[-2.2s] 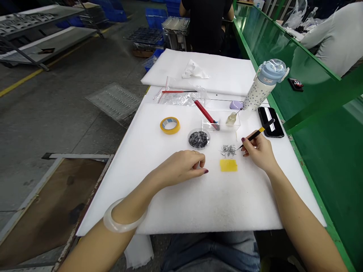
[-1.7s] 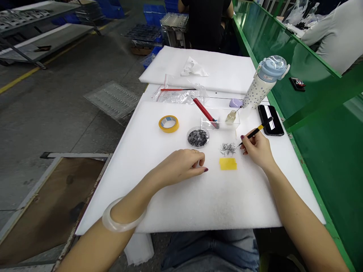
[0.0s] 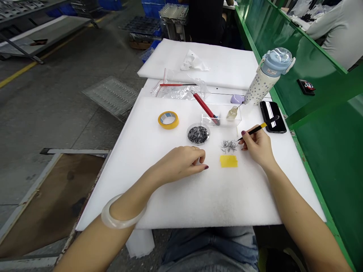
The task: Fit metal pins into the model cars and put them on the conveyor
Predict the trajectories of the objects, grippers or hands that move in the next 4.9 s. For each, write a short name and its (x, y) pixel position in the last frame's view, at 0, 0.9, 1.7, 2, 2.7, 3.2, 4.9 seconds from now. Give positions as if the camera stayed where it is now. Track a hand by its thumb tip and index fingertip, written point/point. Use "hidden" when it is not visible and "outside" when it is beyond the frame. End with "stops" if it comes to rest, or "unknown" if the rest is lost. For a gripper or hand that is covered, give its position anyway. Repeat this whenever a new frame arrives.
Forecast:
left hand: (206, 166)/(196, 167) (206, 166)/(196, 167) (206, 166)/(197, 167) (206, 165)/(197, 167) (206, 166)/(197, 167) (206, 166)/(197, 167) (212, 188)/(204, 173)

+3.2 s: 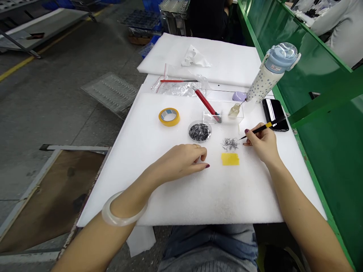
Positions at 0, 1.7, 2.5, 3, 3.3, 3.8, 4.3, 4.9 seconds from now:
black tweezers with yellow band: (262, 128) hidden hidden (263, 162) stops
red and white model car on black base: (314, 95) hidden hidden (277, 204) (215, 202) (215, 203) (212, 197) (212, 195)
thin applicator needle with black knob: (242, 102) hidden hidden hidden hidden (242, 106) (238, 138) (231, 192)
left hand: (207, 164)/(198, 164) (213, 186)/(205, 171) (212, 183)/(209, 168) (220, 224)/(208, 167) (215, 221)/(208, 170) (209, 238)/(209, 173) (211, 225)/(207, 172) (211, 227)/(207, 172)

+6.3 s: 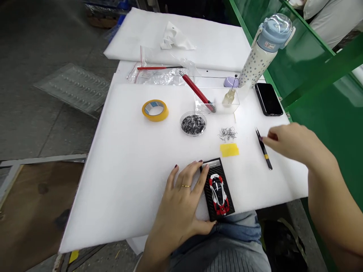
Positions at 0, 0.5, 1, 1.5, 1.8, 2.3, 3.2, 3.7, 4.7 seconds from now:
black tweezers with yellow band: (264, 149) (268, 150) (278, 114) (253, 121) (251, 123) (250, 124) (264, 124) (262, 119) (259, 125)
right hand: (263, 140)/(276, 147) (271, 160)/(280, 166) (265, 116)/(268, 120) (233, 123)/(245, 127) (233, 127)/(244, 127) (231, 125)/(243, 127) (247, 126)/(260, 125) (241, 123)/(254, 127) (237, 128)/(244, 134)

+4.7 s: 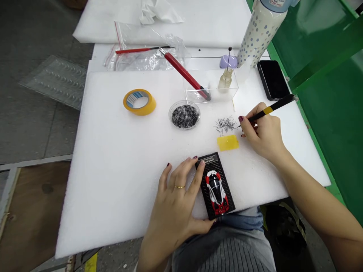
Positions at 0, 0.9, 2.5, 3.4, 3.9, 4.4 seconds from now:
black tweezers with yellow band: (264, 113) (272, 153) hidden (275, 142) stops
small white glue bottle: (243, 73) (243, 73) hidden (255, 147) stops
right hand: (237, 117)/(245, 124) (242, 146)/(254, 152) unknown

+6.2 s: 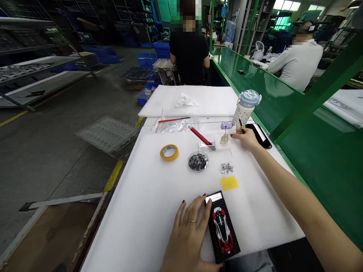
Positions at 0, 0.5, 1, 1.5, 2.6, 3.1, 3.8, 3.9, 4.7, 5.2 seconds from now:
black tweezers with yellow band: (242, 128) (268, 157) (262, 169) (260, 173) (262, 178) (264, 179) (273, 181) (270, 177) (248, 148) (250, 152)
left hand: (223, 261)/(211, 203) (223, 260)/(212, 202) (219, 257)/(211, 201) (220, 258)/(211, 200) (218, 257)/(210, 201) (217, 257)/(211, 201) (215, 219)/(212, 196) (214, 216)/(212, 197) stops
right hand: (229, 136)/(234, 131) (261, 145)/(253, 157) (242, 171)/(246, 177) (240, 174)/(246, 178) (241, 177)/(249, 180) (243, 177)/(250, 181) (249, 177)/(255, 179) (246, 174)/(249, 172) (233, 154)/(241, 154) (234, 155)/(243, 157)

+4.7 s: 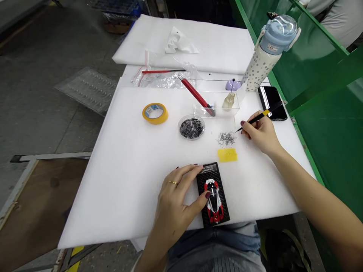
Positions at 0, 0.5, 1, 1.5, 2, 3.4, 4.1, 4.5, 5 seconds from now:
black tweezers with yellow band: (259, 117) (263, 121) (274, 185) (267, 187) (267, 165) (261, 199) (253, 197) stops
red and white model car on black base: (213, 197) (213, 198) (214, 202) (216, 206) (213, 198) (211, 196) (208, 196) stops
left hand: (204, 187)/(202, 168) (205, 188)/(202, 168) (205, 180)/(214, 175) (213, 181)/(225, 176) (217, 233)/(206, 175) (217, 233)/(201, 178) (213, 230)/(200, 177) stops
right hand: (238, 122)/(249, 123) (240, 123)/(251, 127) (247, 177)/(260, 183) (239, 182)/(254, 186) (240, 159)/(255, 162) (232, 192)/(247, 197) (227, 194)/(241, 199) stops

